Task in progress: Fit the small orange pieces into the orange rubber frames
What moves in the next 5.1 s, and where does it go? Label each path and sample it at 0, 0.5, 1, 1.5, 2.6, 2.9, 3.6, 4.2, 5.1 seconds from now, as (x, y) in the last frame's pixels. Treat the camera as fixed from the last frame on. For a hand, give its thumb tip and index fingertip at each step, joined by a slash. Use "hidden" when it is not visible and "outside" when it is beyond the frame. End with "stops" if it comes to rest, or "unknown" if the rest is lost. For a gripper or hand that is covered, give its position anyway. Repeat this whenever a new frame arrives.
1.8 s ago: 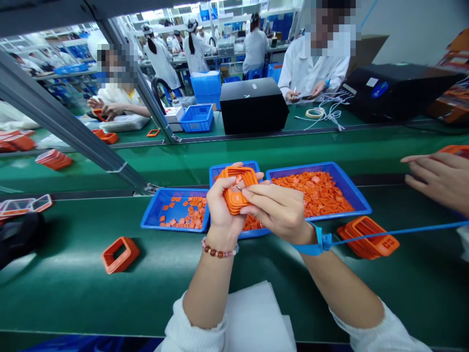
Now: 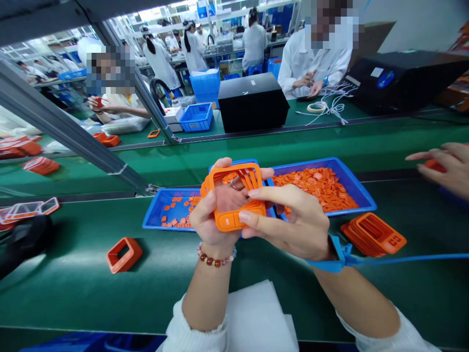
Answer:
stack of orange rubber frames: (236, 196) (237, 199) (236, 201) (235, 201) (236, 199) (228, 192) (180, 184) (158, 192) (154, 194)
left hand: (214, 186)/(227, 155) (214, 190)/(231, 157) (215, 193)/(228, 159) (210, 195)/(220, 169) (216, 189)/(232, 163) (209, 173)/(226, 159) (184, 177)/(181, 170) (162, 191)/(158, 186) (158, 193)/(155, 188)
right hand: (246, 226)/(243, 221) (251, 227)/(250, 241) (249, 229)/(248, 230) (245, 229)/(241, 235) (247, 231)/(255, 236) (239, 217)/(240, 205) (216, 172)/(209, 167) (173, 184)/(170, 179) (177, 196)/(178, 198)

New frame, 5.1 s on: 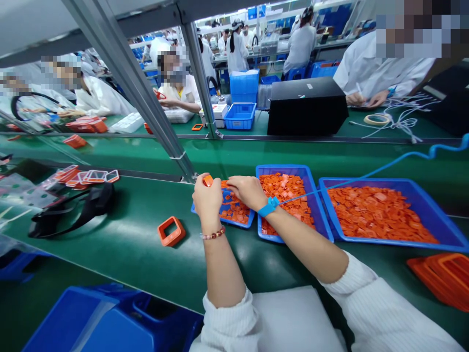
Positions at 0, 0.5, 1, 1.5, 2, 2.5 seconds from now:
stack of orange rubber frames: (209, 181) (210, 181) (211, 180) (211, 180) (268, 179) (259, 175)
left hand: (216, 180)/(211, 175) (218, 181)/(212, 175) (219, 181)/(213, 174) (218, 180)/(213, 174) (256, 159)/(269, 160) (244, 159)/(255, 155)
right hand: (228, 186)/(226, 189) (229, 186)/(226, 188) (230, 186)/(227, 187) (231, 184)/(228, 179) (273, 185)/(283, 189) (284, 196)/(279, 191)

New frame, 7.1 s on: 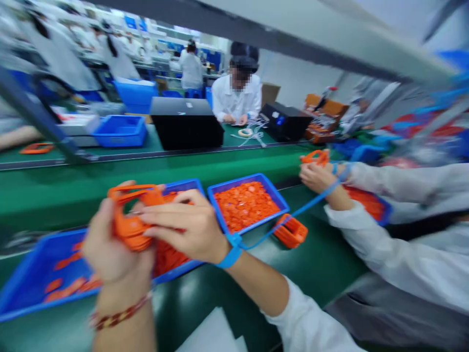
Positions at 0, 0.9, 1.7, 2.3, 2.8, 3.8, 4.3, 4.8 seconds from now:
stack of orange rubber frames: (136, 215) (146, 222) (137, 242) (131, 246) (131, 246) (160, 225) (160, 224) (144, 234)
left hand: (112, 199)/(129, 187) (120, 205)/(143, 194) (92, 229)/(138, 197) (86, 237)/(117, 208) (85, 234)/(121, 206) (141, 196)/(165, 195) (144, 197)/(166, 195) (143, 220)/(153, 208)
right hand: (146, 228)/(138, 223) (151, 243)/(148, 240) (130, 303)/(150, 232) (126, 307)/(145, 238) (124, 305)/(141, 237) (163, 246)/(138, 231) (161, 246)/(139, 249) (151, 265)/(138, 280)

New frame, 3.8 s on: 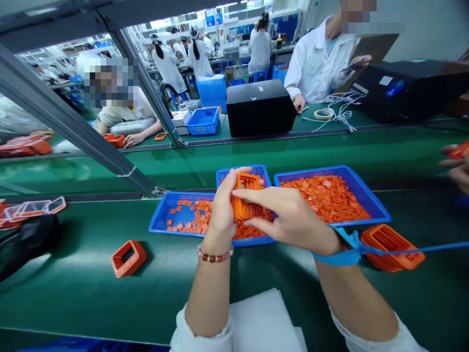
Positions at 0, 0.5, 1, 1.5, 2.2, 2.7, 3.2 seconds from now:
stack of orange rubber frames: (248, 196) (222, 205) hidden (22, 285) (91, 270) (69, 236) (226, 146)
short stack of orange rubber frames: (128, 259) (128, 259) (128, 259) (128, 259) (119, 274) (112, 240) (239, 151)
left hand: (234, 167)/(252, 170) (235, 170)/(250, 170) (241, 187)/(245, 179) (223, 178)/(228, 177) (199, 184)/(202, 179) (194, 184)/(199, 181) (190, 190)/(189, 188)
right hand: (248, 213)/(233, 196) (246, 213)/(232, 210) (240, 225)/(232, 233) (160, 246)/(124, 245) (124, 276)/(121, 280) (127, 240)/(101, 248) (244, 152)/(231, 139)

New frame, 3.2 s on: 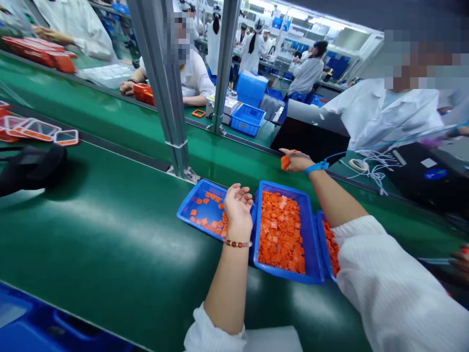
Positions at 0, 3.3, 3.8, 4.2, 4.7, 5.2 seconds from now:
stack of orange rubber frames: (287, 159) (434, 187) stops
short stack of orange rubber frames: (286, 166) (419, 195) stops
stack of orange rubber frames: (403, 320) (403, 320) (401, 315) (444, 332) (390, 268) (339, 232)
right hand: (289, 170)/(281, 151) outside (401, 328)/(433, 295) (445, 351)/(459, 307) (391, 299)/(420, 234) (346, 259)/(368, 201)

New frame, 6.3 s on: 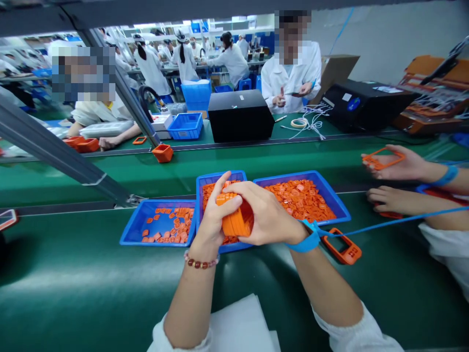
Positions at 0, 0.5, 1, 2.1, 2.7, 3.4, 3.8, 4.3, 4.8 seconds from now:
stack of orange rubber frames: (234, 215) (222, 198) (203, 192) (210, 197) (209, 199) (204, 199) (213, 200) (214, 201) (210, 210)
small orange button piece: hidden hidden hidden hidden (229, 205) (223, 205) (229, 210) (231, 212) (230, 225)
left hand: (243, 199)/(230, 174) (219, 200)/(226, 169) (194, 191)/(203, 172) (200, 201)/(212, 167) (204, 201)/(214, 167) (200, 201)/(208, 168) (203, 200)/(218, 171) (207, 199)/(222, 169) (195, 214)/(224, 172)
right hand: (234, 225)/(223, 195) (250, 194)/(253, 161) (265, 203)/(265, 197) (250, 195)/(242, 193) (236, 208)/(228, 214) (237, 209)/(223, 211) (230, 216)/(228, 216) (227, 222)/(231, 221) (219, 238)/(232, 219)

